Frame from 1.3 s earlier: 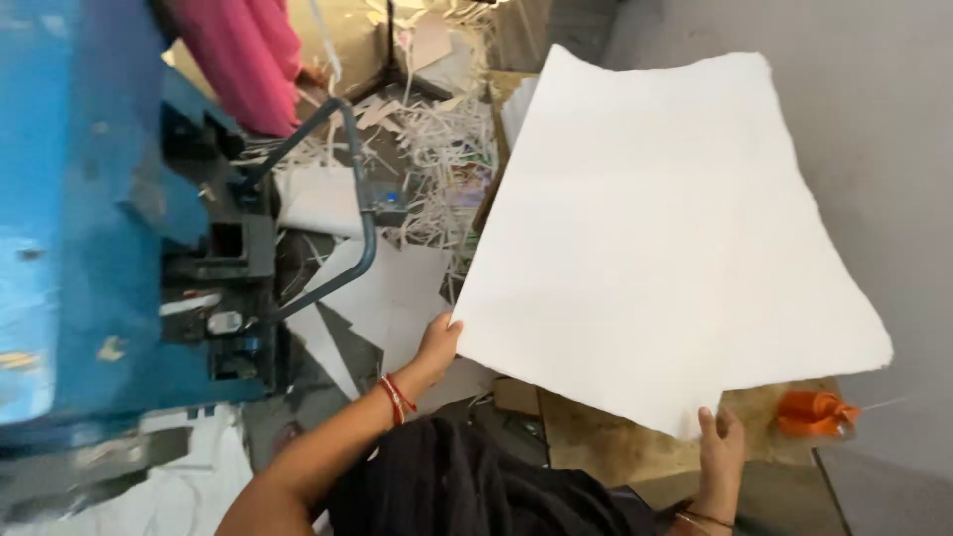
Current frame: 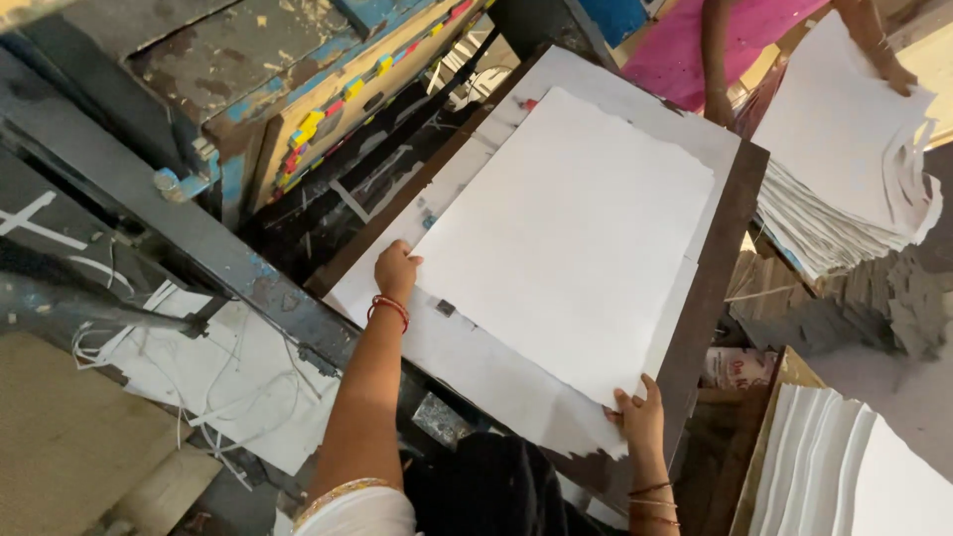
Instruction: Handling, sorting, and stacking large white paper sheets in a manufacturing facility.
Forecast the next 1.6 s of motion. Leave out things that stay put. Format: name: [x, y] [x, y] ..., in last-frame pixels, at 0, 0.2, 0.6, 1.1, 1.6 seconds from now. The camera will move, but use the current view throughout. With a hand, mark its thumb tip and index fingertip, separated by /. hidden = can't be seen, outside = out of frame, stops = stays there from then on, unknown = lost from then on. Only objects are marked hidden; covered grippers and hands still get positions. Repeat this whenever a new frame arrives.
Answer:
large white paper sheet: [569, 241] [568, 236] [558, 235] [586, 253] hidden
left hand: [420, 262]/[408, 257] [419, 257]/[407, 252] [381, 246]/[382, 244] [394, 275]/[374, 248] [608, 461]/[614, 450]
right hand: [618, 391]/[639, 377] [624, 396]/[642, 382] [697, 452]/[714, 448] outside outside

